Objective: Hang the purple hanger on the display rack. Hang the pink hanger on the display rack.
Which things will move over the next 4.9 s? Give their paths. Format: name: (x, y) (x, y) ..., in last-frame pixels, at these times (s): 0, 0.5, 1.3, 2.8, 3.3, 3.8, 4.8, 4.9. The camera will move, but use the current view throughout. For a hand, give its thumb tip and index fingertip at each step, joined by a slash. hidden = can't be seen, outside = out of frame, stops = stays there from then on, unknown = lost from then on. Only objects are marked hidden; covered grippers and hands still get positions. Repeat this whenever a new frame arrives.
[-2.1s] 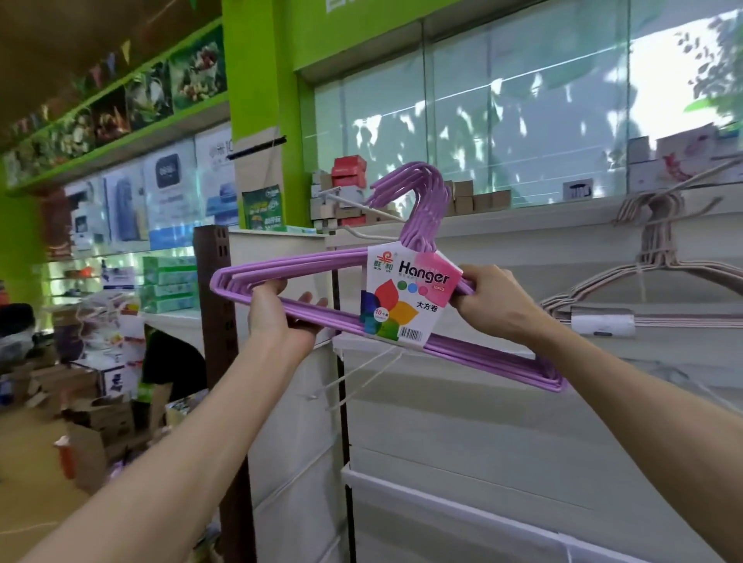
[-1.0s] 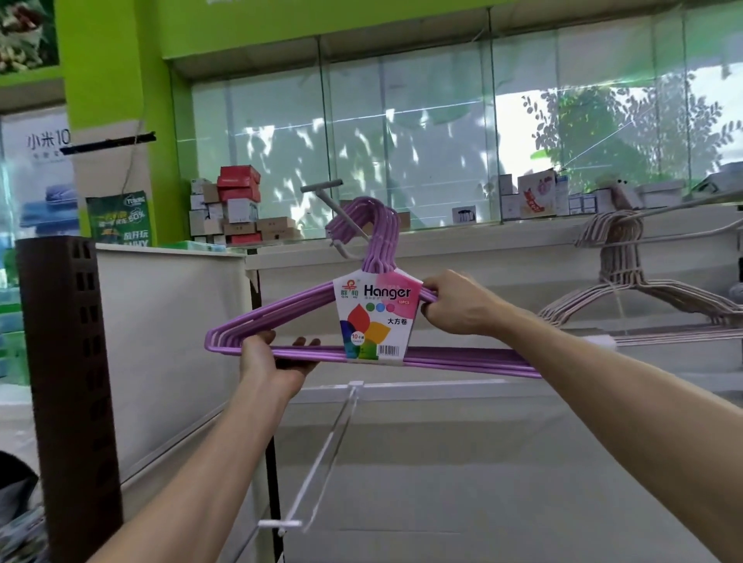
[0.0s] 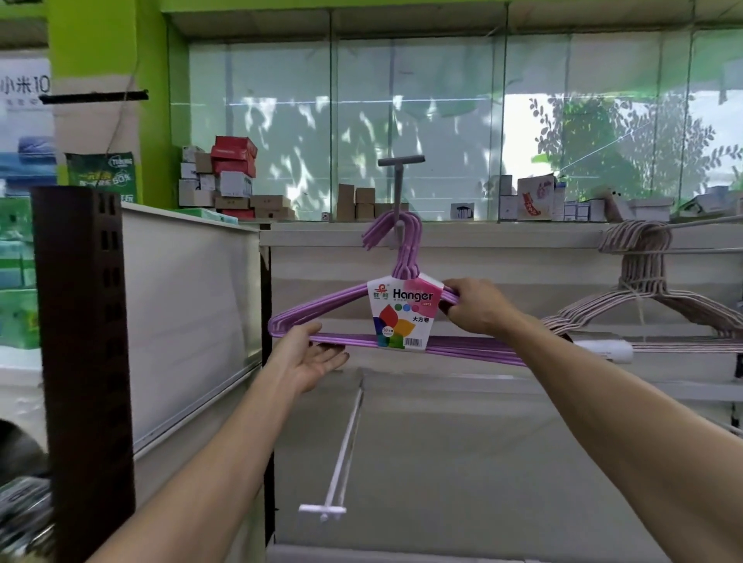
bundle of purple hangers: (404, 310) (406, 319) (564, 352) hidden hidden hidden hidden hidden
left hand: (328, 332)/(327, 331) (337, 358)/(345, 360) outside unknown
right hand: (442, 306)/(436, 302) (458, 312)/(461, 284) outside unknown

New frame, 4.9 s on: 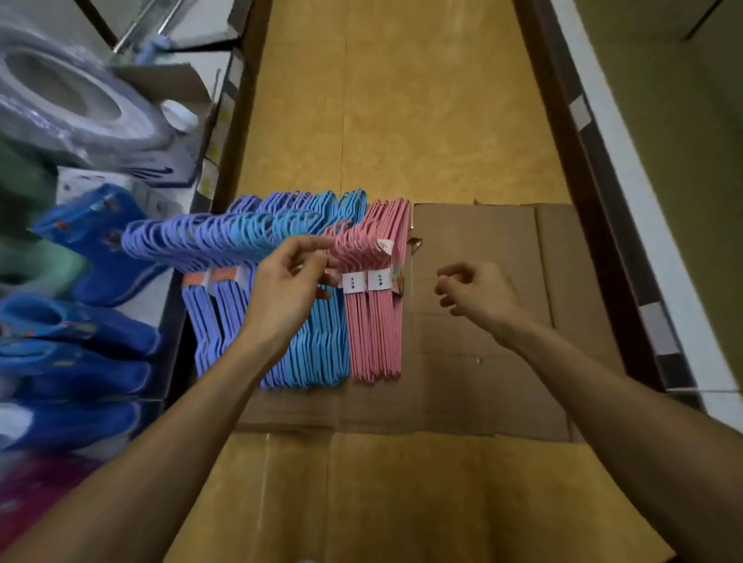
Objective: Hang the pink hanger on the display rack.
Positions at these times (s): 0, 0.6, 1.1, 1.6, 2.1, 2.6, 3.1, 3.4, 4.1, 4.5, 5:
bundle of pink hangers: (375, 284) (370, 286) (379, 284) (434, 308) (440, 313) (438, 309) (440, 290) (441, 280) (439, 284) (459, 4) hidden
left hand: (317, 249)/(331, 243) (346, 257)/(344, 237) (352, 254)/(356, 247) (447, 265)/(422, 228) (449, 273)/(445, 250) (456, 270)/(445, 238) (398, 256)/(391, 249) (396, 243)/(396, 243) (346, 226)/(348, 242) outside unknown
right hand: (442, 277)/(438, 272) (364, 323)/(374, 312) (368, 326)/(376, 312) (435, 353)/(435, 336) (429, 347)/(451, 316) (420, 342)/(466, 318) (453, 331)/(480, 298) (461, 319)/(462, 297) (469, 302)/(457, 289) outside unknown

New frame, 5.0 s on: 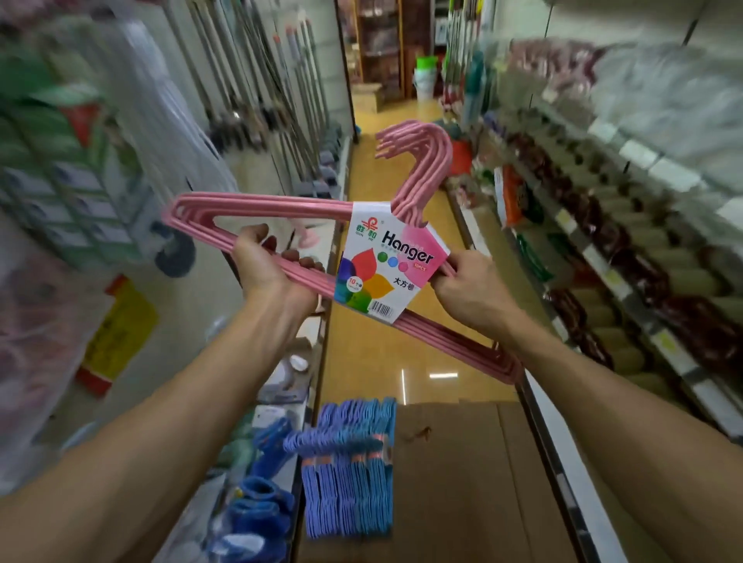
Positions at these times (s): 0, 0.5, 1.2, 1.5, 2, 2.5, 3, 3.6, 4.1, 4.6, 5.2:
bundle of pink hangers: (389, 263) (277, 130) hidden hidden hidden hidden hidden hidden hidden hidden hidden
left hand: (277, 229)/(280, 245) outside unknown
right hand: (437, 272)/(442, 288) (356, 130)/(365, 149) unknown

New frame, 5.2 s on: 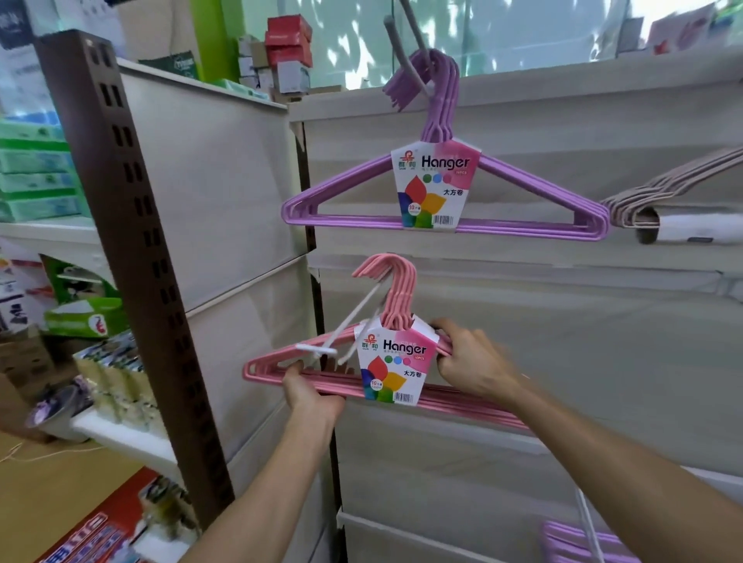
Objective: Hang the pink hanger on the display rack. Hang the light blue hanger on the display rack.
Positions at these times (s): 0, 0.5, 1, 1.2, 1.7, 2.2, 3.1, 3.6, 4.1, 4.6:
bundle of pink hangers: (395, 361) (403, 352) (404, 349) (401, 350) (396, 343) (396, 343) hidden hidden hidden hidden
left hand: (305, 357)/(319, 352) (329, 351)/(338, 349) (317, 355)/(320, 354) (318, 364)/(321, 361) (421, 379)/(427, 382) outside unknown
right hand: (447, 355)/(429, 326) (418, 342)/(432, 315) (447, 352)/(439, 311) (441, 358)/(446, 316) (577, 352)/(563, 321) unknown

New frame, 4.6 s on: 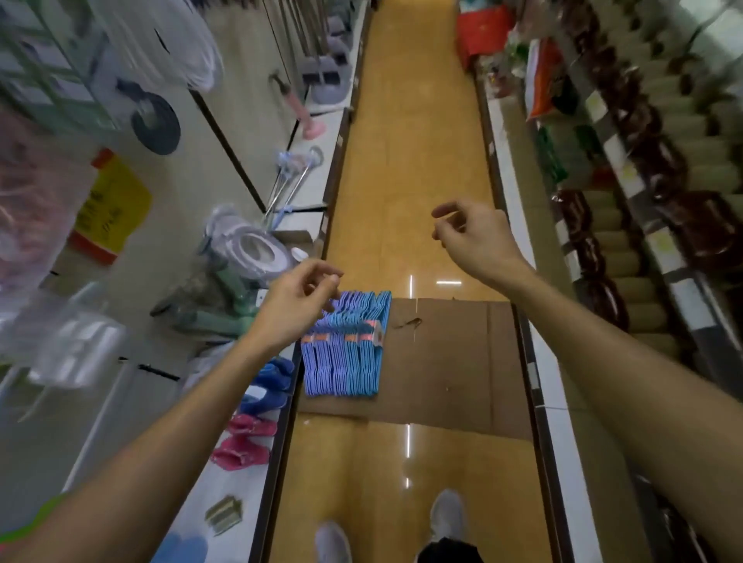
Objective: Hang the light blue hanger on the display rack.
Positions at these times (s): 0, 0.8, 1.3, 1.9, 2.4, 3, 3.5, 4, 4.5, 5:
bundle of light blue hangers: (365, 342) (365, 342) (365, 342) (363, 338) (377, 339) (410, 351) (412, 351) (410, 350) (414, 341) (413, 335)
left hand: (335, 278)/(340, 276) (339, 330)/(342, 328) (352, 327)/(351, 314) (354, 320)/(357, 313) (371, 324)/(373, 314) (410, 333)/(415, 321) (415, 332)/(420, 322) (407, 324)/(408, 317) (380, 323)/(380, 324) (378, 317)/(380, 320)
right hand: (440, 218)/(433, 211) (398, 326)/(396, 322) (372, 354)/(381, 348) (358, 361)/(358, 359) (373, 362)/(373, 357) (413, 372)/(413, 367) (401, 374)/(423, 353) (407, 370)/(428, 355) (422, 362)/(427, 346) (424, 357)/(419, 351)

